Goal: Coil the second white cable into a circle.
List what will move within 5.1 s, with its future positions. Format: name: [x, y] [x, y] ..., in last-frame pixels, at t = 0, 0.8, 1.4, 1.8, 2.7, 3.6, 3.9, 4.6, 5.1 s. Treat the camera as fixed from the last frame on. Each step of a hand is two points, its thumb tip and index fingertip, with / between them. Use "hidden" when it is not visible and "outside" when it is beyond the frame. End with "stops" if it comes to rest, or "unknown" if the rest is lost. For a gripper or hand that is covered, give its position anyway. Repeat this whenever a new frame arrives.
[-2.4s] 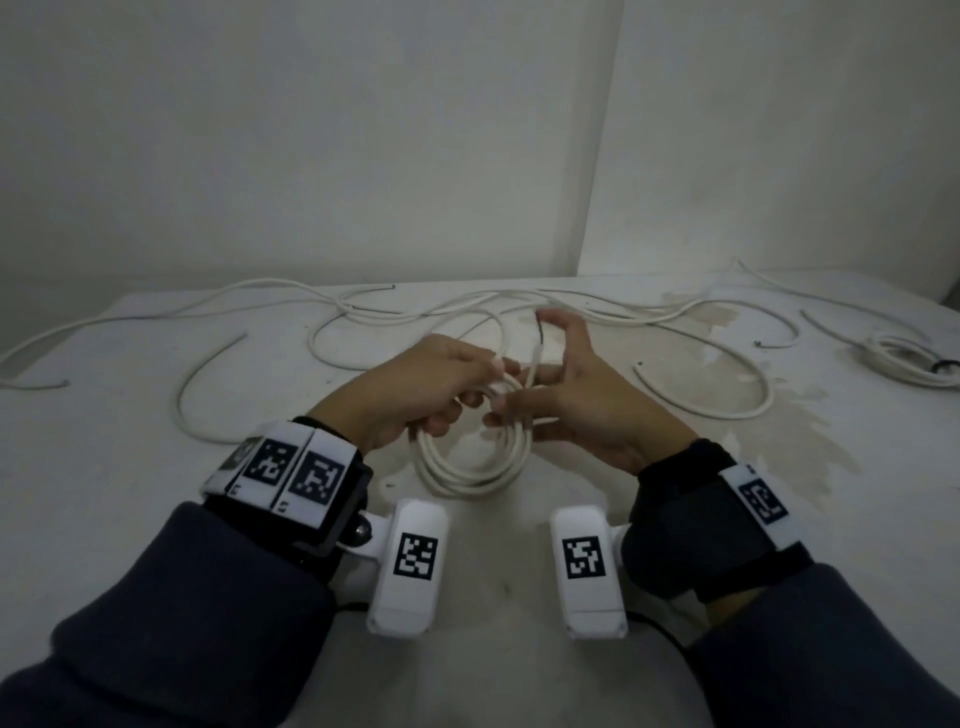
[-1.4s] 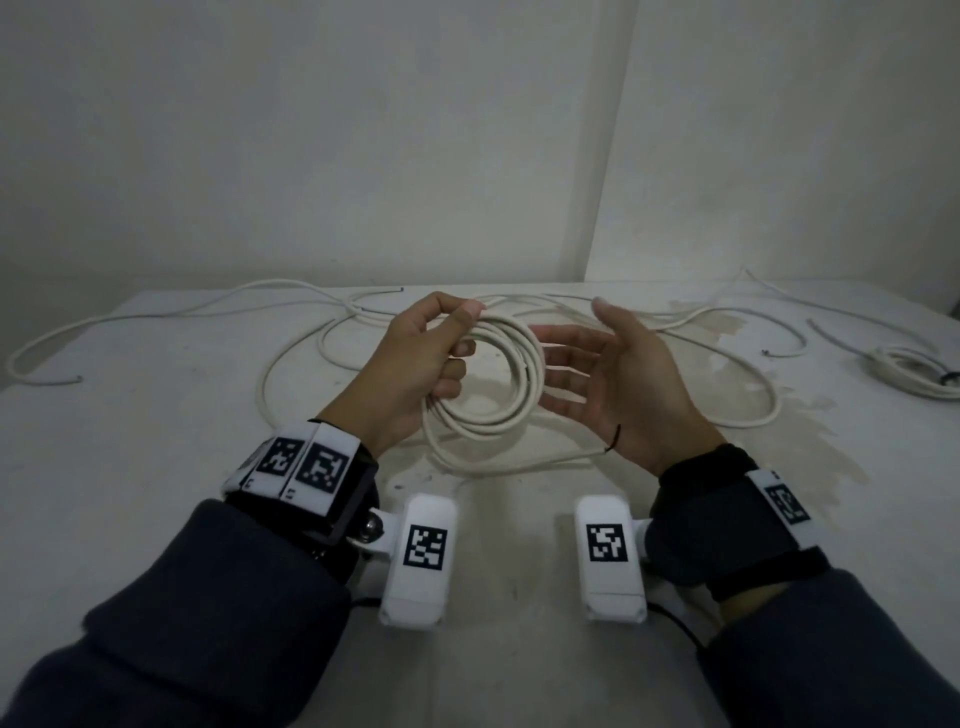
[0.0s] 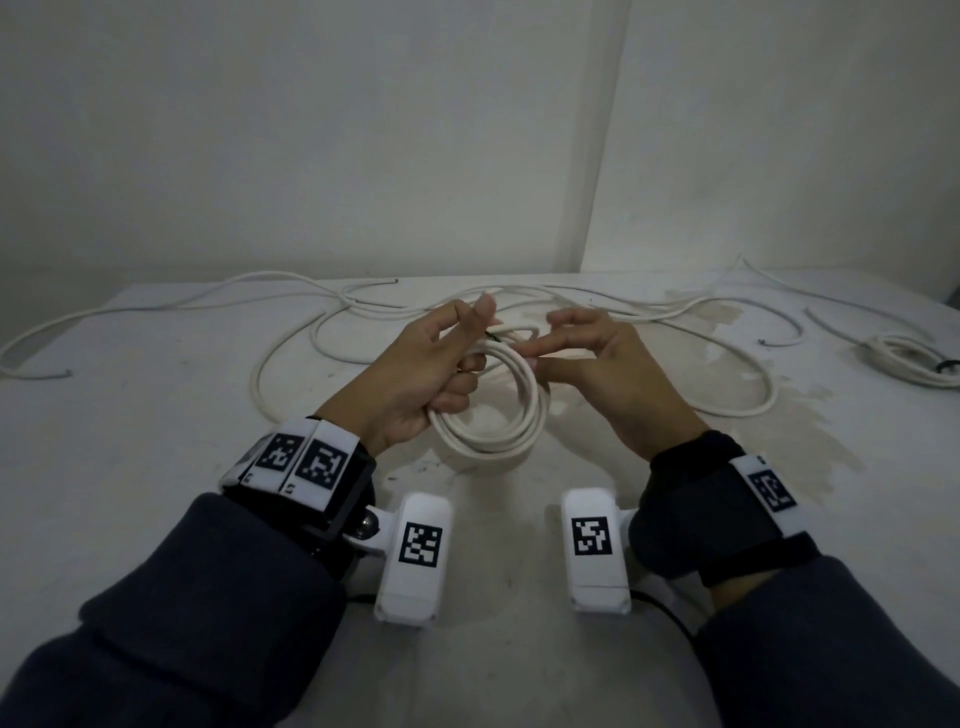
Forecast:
white cable with black tip: [489, 399] [482, 360] [496, 405] [487, 389] [510, 400] [614, 342] [532, 360] [520, 399] [490, 383]
left hand: [497, 299]/[493, 329] [462, 278]/[448, 298] [506, 319]/[493, 340] [484, 297]/[475, 326] [498, 303]/[485, 342] [522, 354]/[532, 404] [433, 289]/[458, 306] [497, 323]/[546, 324] [516, 275]/[508, 308]
right hand: [520, 370]/[519, 340] [530, 332]/[524, 326] [588, 298]/[569, 319] [569, 314]/[557, 327] [521, 389]/[501, 381] [659, 315]/[637, 331] [561, 309]/[548, 338] [514, 329]/[517, 336] [487, 355]/[479, 316]

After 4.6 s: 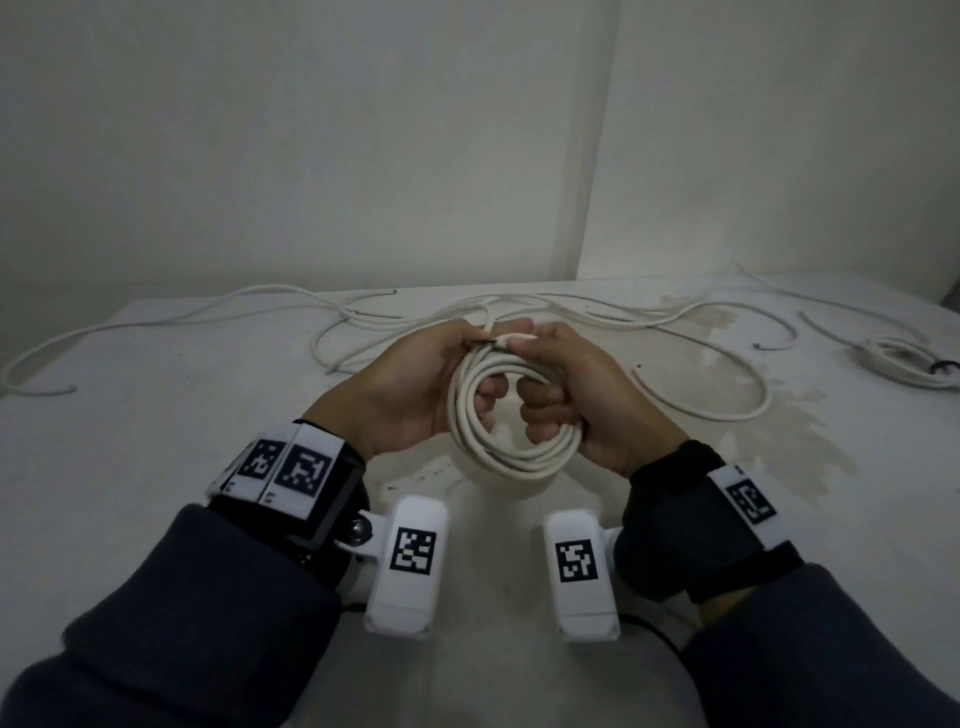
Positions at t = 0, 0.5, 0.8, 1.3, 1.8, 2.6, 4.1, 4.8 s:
white cable with black tip: [514, 408] [485, 392] [485, 397] [451, 358] [484, 391] [485, 393] [561, 336] [491, 405]
left hand: [491, 334]/[539, 333] [507, 288]/[500, 319] [532, 333]/[496, 339] [442, 285]/[431, 318] [530, 333]/[496, 323] [489, 295]/[502, 323] [491, 328]/[511, 330] [495, 308]/[482, 348]
right hand: [507, 339]/[510, 346] [482, 365]/[472, 327] [488, 373]/[477, 344] [524, 403]/[538, 401] [522, 335]/[512, 331] [521, 321]/[528, 308] [596, 321]/[572, 311] [493, 362]/[475, 340]

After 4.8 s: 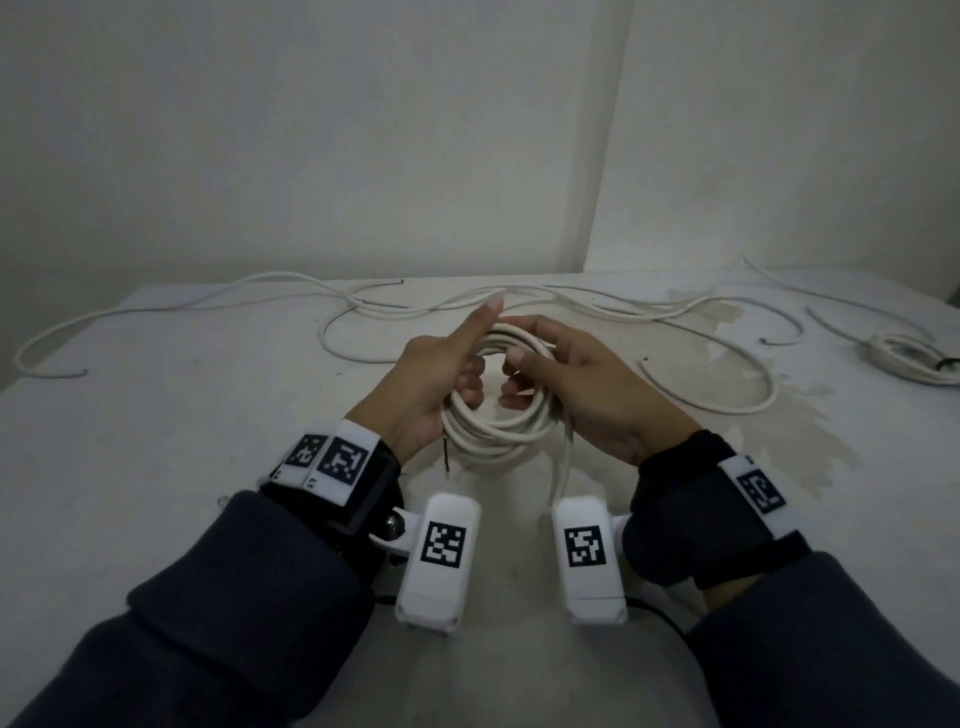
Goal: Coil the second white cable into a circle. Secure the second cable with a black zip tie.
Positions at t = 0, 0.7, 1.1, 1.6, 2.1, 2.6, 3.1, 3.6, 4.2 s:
white cable with black tip: [501, 393] [500, 399] [567, 404] [762, 420] [764, 431] [759, 429] [605, 397] [429, 365] [436, 373]
black zip tie: hidden hidden hidden hidden hidden outside [672, 327] [575, 320] [477, 312]
left hand: [506, 296]/[492, 337] [486, 318]/[482, 356] [554, 318]/[557, 357] [750, 340]/[768, 381] [755, 354]/[770, 390] [750, 353]/[770, 394] [601, 318]/[609, 358] [408, 288]/[389, 330] [396, 316]/[385, 341]
right hand: [503, 350]/[486, 329] [521, 347]/[493, 335] [581, 359]/[553, 346] [951, 405]/[947, 411] outside outside [680, 304]/[693, 304] [451, 303]/[444, 317] [477, 351]/[466, 336]

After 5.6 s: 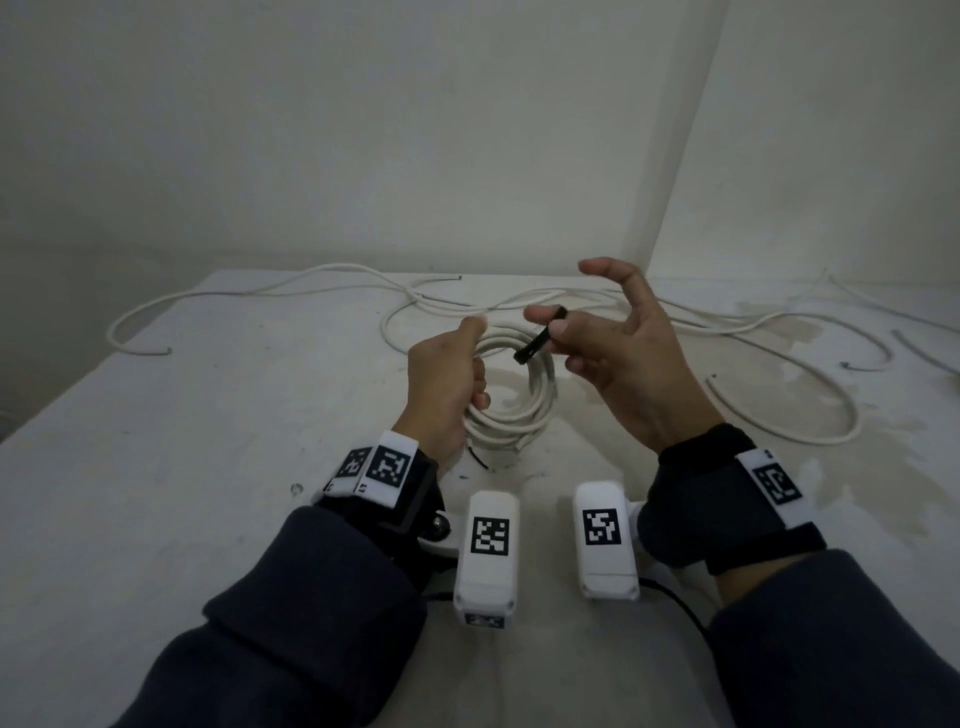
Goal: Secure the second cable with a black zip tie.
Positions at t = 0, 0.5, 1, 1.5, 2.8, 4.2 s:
white cable with black tip: [507, 386] [520, 393] [523, 397] [529, 398] [529, 409] [528, 415]
black zip tie: [540, 336] [564, 323] [561, 336] [574, 326] [575, 324] [554, 354]
left hand: [486, 321]/[474, 348] [501, 322]/[486, 347] [504, 330]/[490, 354] [507, 326]/[500, 356] [516, 329]/[512, 359] [527, 341]/[537, 344]
right hand: [553, 327]/[575, 270] [532, 356]/[538, 323] [537, 348]/[572, 274] [543, 376]/[570, 266] [545, 340]/[547, 309] [577, 294]/[569, 271]

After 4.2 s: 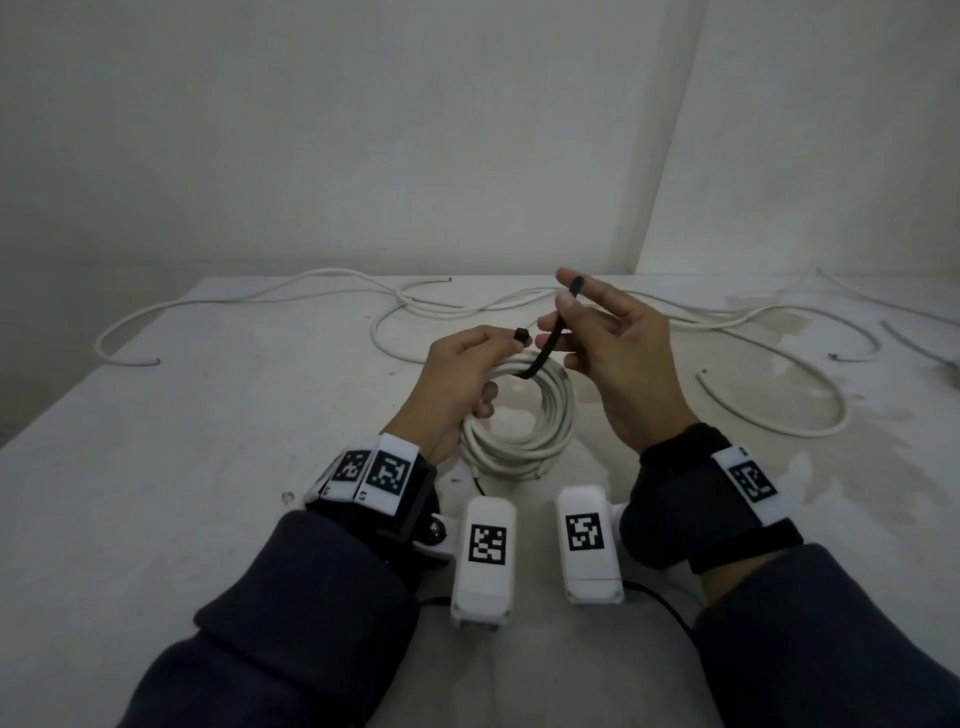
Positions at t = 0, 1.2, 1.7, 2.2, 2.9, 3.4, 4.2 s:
white cable with black tip: [519, 416] [523, 419] [523, 418] [524, 419] [523, 418] [529, 425] [549, 442]
black zip tie: [543, 354] [537, 368] [531, 364] [537, 362] [533, 351] [539, 343] [574, 349]
left hand: [516, 342]/[525, 345] [521, 337]/[536, 326] [522, 341]/[535, 332] [529, 344]/[535, 346] [522, 340]/[528, 344] [530, 335]/[537, 353] [575, 369]/[551, 382]
right hand: [564, 294]/[555, 271] [536, 333]/[533, 324] [532, 362]/[529, 323] [538, 357]/[543, 331] [531, 376]/[537, 328] [533, 364]/[542, 348] [568, 325]/[587, 320]

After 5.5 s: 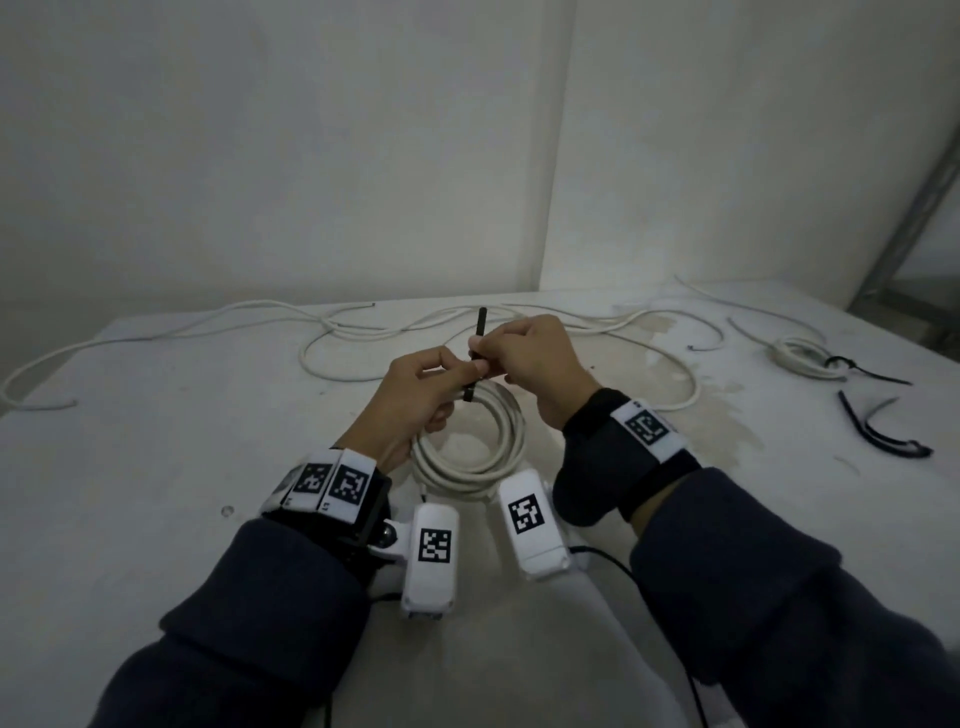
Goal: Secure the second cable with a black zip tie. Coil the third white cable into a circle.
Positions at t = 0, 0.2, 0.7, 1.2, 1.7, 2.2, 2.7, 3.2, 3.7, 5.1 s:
white cable with black tip: [468, 438] [479, 438] [615, 389] [758, 352] [862, 348] stops
black zip tie: [475, 353] [500, 357] [650, 310] [795, 307] [837, 318] [878, 329] [917, 339] [917, 339] [917, 339] hidden
long white cable: [518, 315] [518, 315] [518, 315] [518, 315] [530, 318] [534, 312] [520, 308] [413, 251] [478, 298] [394, 364]
left hand: [481, 364]/[458, 383] [502, 360]/[475, 379] [628, 319]/[607, 333] [745, 305]/[727, 330] [702, 380]/[689, 365] [686, 359]/[689, 351] [658, 386]/[654, 368] [491, 268]/[484, 284] [532, 353]/[512, 323] [419, 340]/[434, 347]
right hand: [475, 341]/[478, 359] [492, 345]/[494, 355] [638, 323]/[624, 349] [774, 342]/[782, 350] [869, 337]/[878, 352] [869, 342]/[881, 347] [650, 364]/[649, 357] [636, 329]/[615, 336] [617, 284]/[609, 278] [539, 346]/[543, 323]

